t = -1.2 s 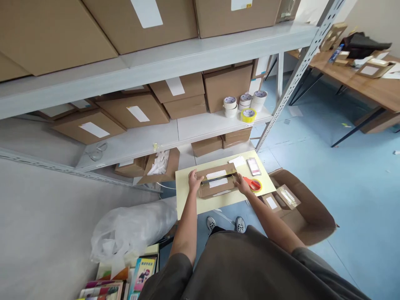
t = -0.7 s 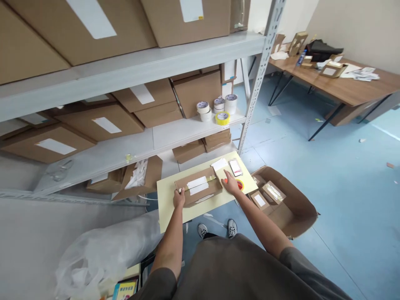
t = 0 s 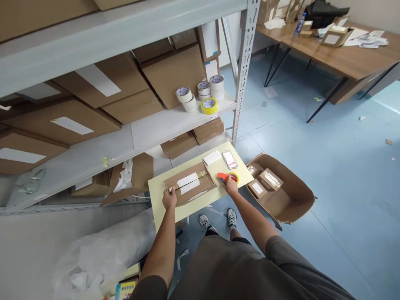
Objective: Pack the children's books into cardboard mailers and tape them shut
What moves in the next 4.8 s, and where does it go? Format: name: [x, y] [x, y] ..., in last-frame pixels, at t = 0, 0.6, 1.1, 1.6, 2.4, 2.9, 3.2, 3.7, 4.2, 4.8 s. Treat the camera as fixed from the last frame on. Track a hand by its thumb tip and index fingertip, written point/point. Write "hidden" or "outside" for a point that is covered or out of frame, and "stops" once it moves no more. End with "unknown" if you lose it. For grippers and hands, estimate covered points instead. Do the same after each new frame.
small brown cardboard mailer box: [189, 183] [193, 182] [181, 190] [178, 192] [178, 192] [180, 191] [180, 191] [192, 188] [198, 184] [185, 188]
orange and blue tape dispenser: [227, 178] [214, 168] [183, 183] [182, 184] [195, 178] [195, 178] [194, 179] [203, 176] [220, 168] [214, 175]
left hand: [173, 187]/[171, 191] [174, 187]/[173, 189] [156, 192]/[154, 189] [152, 189]/[159, 191] [149, 201]/[154, 204] unknown
right hand: [225, 185]/[228, 178] [211, 177]/[214, 170] [173, 195]/[180, 185] [168, 195]/[174, 188] [182, 189]/[191, 182] [184, 188]/[193, 182] [183, 189]/[192, 183] [194, 184]/[202, 179] [210, 176]/[220, 172] [199, 184]/[210, 180]

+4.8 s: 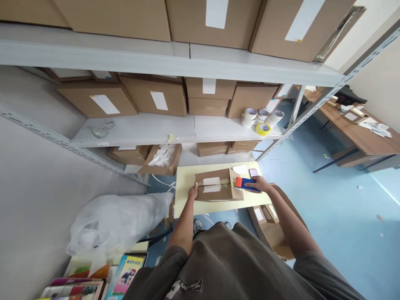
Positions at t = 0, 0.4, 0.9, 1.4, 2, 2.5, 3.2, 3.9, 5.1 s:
small brown cardboard mailer box: [217, 185] [217, 185] [217, 184] [221, 181] [204, 182] [213, 186] [229, 187] [210, 185] [216, 180]
orange and blue tape dispenser: [246, 183] [212, 180] [217, 175] [253, 177] [208, 173] [209, 181] [266, 188] [219, 176] hidden
right hand: [245, 184]/[252, 185] [209, 182]/[218, 181] [214, 177]/[222, 173] [254, 177]/[261, 178] [206, 175]/[214, 174] [208, 183]/[215, 180] [268, 187]/[274, 189] [220, 177]/[228, 178] unknown

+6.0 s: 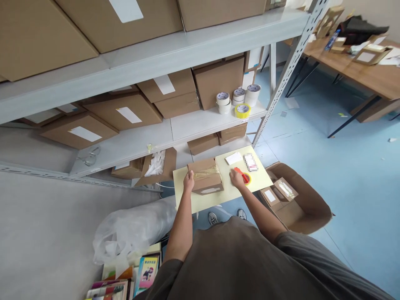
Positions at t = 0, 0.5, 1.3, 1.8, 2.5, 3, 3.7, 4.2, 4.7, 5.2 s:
strip of white labels: [234, 158] [234, 158] [234, 158] [234, 158] [232, 156] [235, 153] [238, 147] [248, 148] stops
left hand: [192, 170]/[194, 172] [191, 170]/[195, 173] [198, 187]/[196, 182] [222, 160]/[222, 156] [228, 158]/[225, 159] [230, 157]/[230, 155] [233, 154]/[229, 156] [238, 155]/[234, 157] [237, 154]/[235, 156] [233, 152]/[232, 153]
right hand: [230, 173]/[230, 171] [215, 167]/[215, 169] [221, 188]/[221, 179] [235, 163]/[236, 155] [236, 166]/[233, 159] [235, 164]/[233, 157] [244, 147]/[246, 150] [251, 149]/[253, 153] stops

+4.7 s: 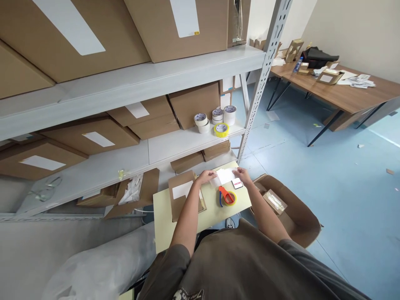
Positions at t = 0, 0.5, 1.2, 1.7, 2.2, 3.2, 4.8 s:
strip of white labels: [226, 175] [226, 174] [216, 180] stops
single white adhesive label: [216, 179] [214, 177] [196, 176] [189, 177] [190, 178] [200, 188] [101, 237]
left hand: [218, 176]/[217, 178] [215, 174]/[215, 174] [198, 181]/[198, 184] [190, 184]/[191, 185] [190, 184]/[192, 186] [199, 189]/[203, 193] [101, 246]/[111, 240]
right hand: [232, 171]/[235, 174] [233, 170]/[235, 172] [208, 177]/[207, 174] [203, 183]/[203, 186] [204, 183]/[204, 187] [202, 188]/[205, 191] [123, 210]/[131, 210]

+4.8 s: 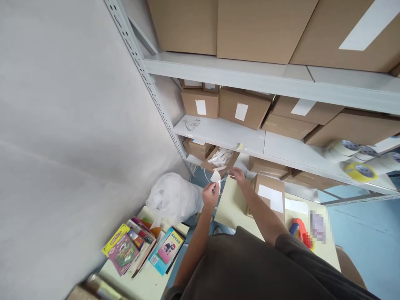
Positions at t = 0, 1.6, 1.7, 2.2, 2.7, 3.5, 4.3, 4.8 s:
small brown cardboard mailer box: [269, 198] [269, 198] [269, 198] [257, 193] [240, 188] [311, 211] outside outside
single white adhesive label: [216, 177] [269, 195] [272, 196] outside stops
left hand: [218, 184]/[220, 185] [262, 200]/[257, 192] [266, 197]/[265, 191] [264, 194]/[260, 185] [244, 198]/[237, 186] [347, 236]/[339, 213] outside outside
right hand: [231, 169]/[232, 172] [270, 203]/[274, 195] [275, 207]/[270, 202] [285, 219]/[283, 213] [256, 205]/[257, 197] [367, 270]/[372, 265] outside outside

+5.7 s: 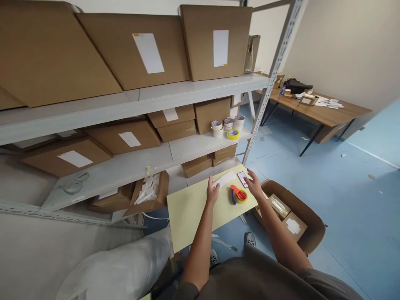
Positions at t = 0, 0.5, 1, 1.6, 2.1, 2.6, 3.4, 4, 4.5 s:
orange and blue tape dispenser: [238, 194] [237, 193] [238, 196] [229, 190] [218, 181] [215, 168] [219, 159] [210, 150] [203, 143]
left hand: [221, 182]/[214, 175] [221, 197]/[218, 194] [226, 213]/[225, 213] [215, 192]/[215, 191] [200, 183]/[203, 179] [209, 167]/[211, 169] [210, 154]/[212, 155] [200, 157]/[184, 153] [196, 172]/[189, 165]
right hand: [244, 177]/[246, 169] [239, 188]/[240, 180] [237, 200]/[239, 197] [230, 194]/[234, 192] [216, 188]/[218, 184] [216, 175]/[216, 170] [222, 164]/[219, 157] [216, 155]/[213, 148] [208, 146]/[204, 142]

